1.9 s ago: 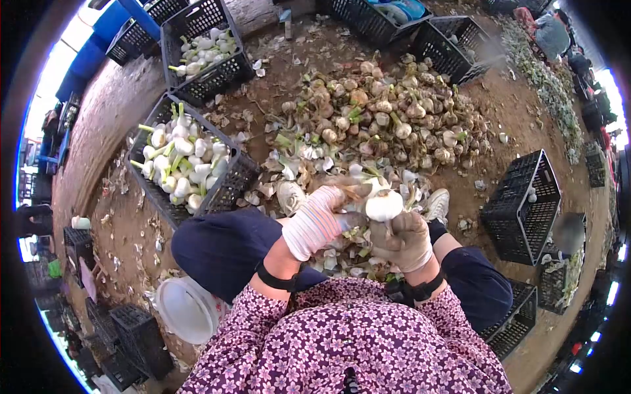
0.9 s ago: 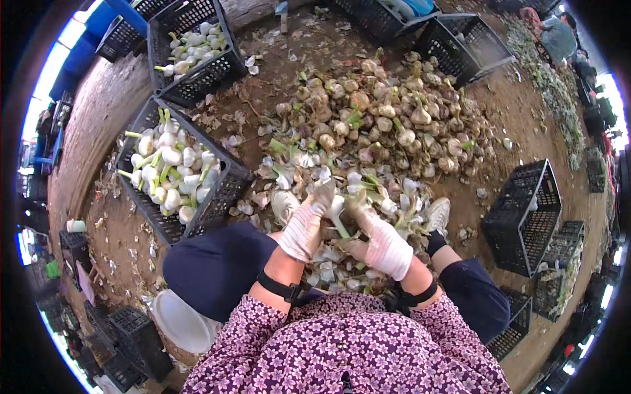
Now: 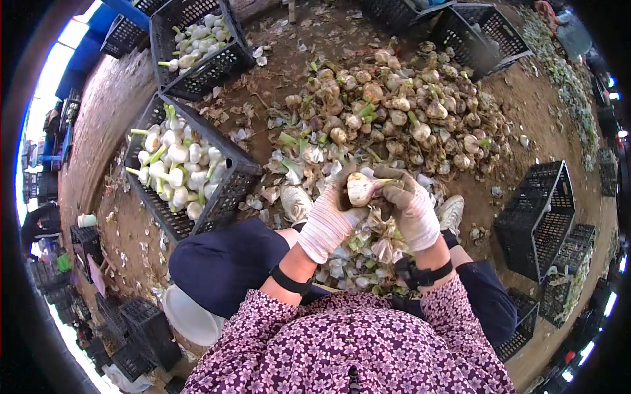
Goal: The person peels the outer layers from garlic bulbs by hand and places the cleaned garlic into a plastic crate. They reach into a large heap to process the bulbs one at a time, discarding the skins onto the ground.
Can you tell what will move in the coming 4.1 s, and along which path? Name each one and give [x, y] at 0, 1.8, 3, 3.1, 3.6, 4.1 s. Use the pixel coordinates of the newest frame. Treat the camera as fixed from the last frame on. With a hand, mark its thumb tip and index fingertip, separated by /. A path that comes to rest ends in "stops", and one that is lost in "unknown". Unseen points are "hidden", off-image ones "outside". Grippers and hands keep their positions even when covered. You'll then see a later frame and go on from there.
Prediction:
garlic bulb with green stem: [361, 188] [391, 272] [397, 255] [389, 245] [371, 193] hidden
left hand: [370, 212]/[355, 165] [400, 298]/[399, 248] [360, 232]/[369, 234] [366, 230]/[373, 229] [321, 201]/[323, 198] [342, 193]/[345, 194]
right hand: [388, 190]/[378, 176] [397, 259]/[392, 240] [399, 271]/[393, 224] [386, 262]/[386, 219] [357, 212]/[368, 174] [411, 127]/[418, 123]

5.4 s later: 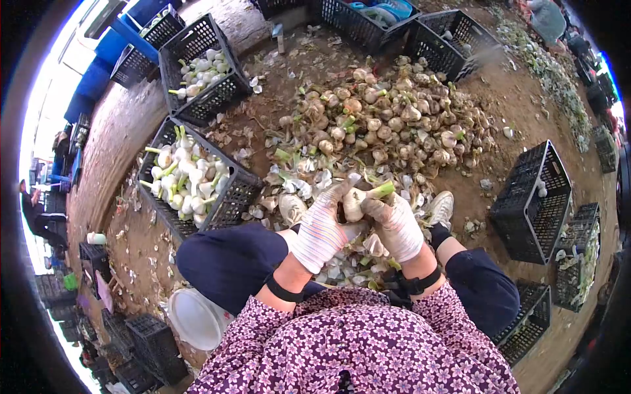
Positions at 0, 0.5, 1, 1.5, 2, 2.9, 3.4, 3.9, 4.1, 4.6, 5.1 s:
garlic bulb with thick green stem: [356, 202] [356, 222] [368, 236] [360, 222] [352, 223] [356, 201] hidden hidden hidden hidden hidden
garlic bulb with green stem: hidden hidden hidden hidden hidden hidden hidden [393, 175] [352, 196] [362, 219] [355, 241]
left hand: [358, 206]/[357, 183] [347, 221]/[353, 205] [372, 277]/[371, 220] [350, 237]/[350, 220] [326, 210]/[334, 209] [305, 191]/[310, 189] [314, 191]/[320, 195] [347, 201]/[342, 174] [359, 213]/[353, 180] [359, 241]/[369, 201] [352, 245]/[364, 221]
right hand: [367, 209]/[360, 191] [377, 222]/[372, 199] [369, 223]/[364, 201] [363, 238]/[360, 207] [361, 239]/[354, 201] [355, 208]/[351, 194] [388, 165]/[392, 154] [393, 170]/[392, 170] [374, 186]/[367, 178] [360, 227]/[356, 209] [373, 246]/[364, 227]

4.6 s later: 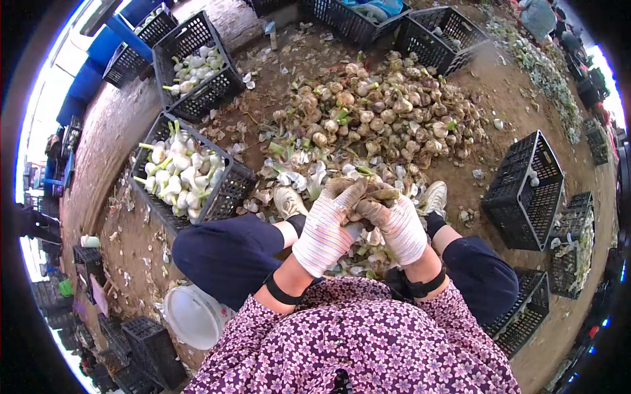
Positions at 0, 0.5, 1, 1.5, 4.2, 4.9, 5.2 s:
garlic bulb with green stem: [361, 200] [355, 222] [358, 227] [363, 216] hidden hidden hidden
garlic bulb with short stem: hidden hidden hidden hidden [413, 166] [332, 177] [342, 191]
left hand: [358, 224]/[367, 182] [354, 223]/[363, 202] [356, 244]/[358, 202] [357, 234]/[365, 189] [325, 188]/[329, 187] [344, 187]/[333, 158] [353, 208]/[345, 169]
right hand: [361, 206]/[355, 189] [373, 226]/[364, 208] [378, 214]/[370, 199] [369, 229]/[366, 190] [413, 172]/[412, 168] [379, 174]/[383, 147] [352, 189]/[349, 174]

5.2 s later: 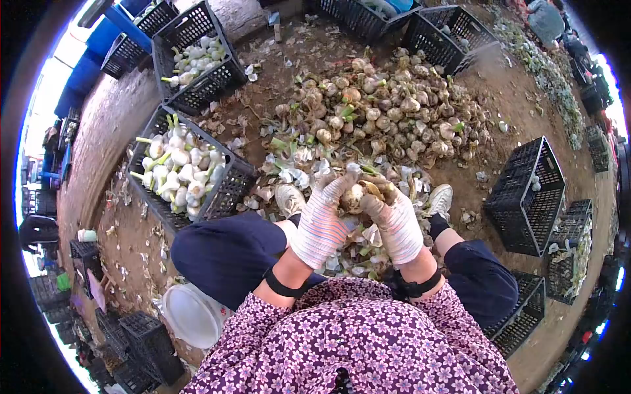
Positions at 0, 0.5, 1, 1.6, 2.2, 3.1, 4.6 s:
garlic bulb with short stem: [353, 198] [361, 211] [364, 216] [367, 223] [373, 227] [369, 218] hidden
left hand: [362, 215]/[357, 175] [380, 235]/[363, 191] [389, 244]/[369, 196] [362, 218]/[371, 213] [377, 257]/[375, 206] [334, 203]/[343, 198] [301, 181]/[305, 178]
right hand: [365, 197]/[360, 180] [394, 214]/[371, 196] [382, 221]/[373, 208] [384, 224]/[377, 202] [396, 220]/[392, 189] [378, 233]/[375, 198] [297, 83]/[293, 73]

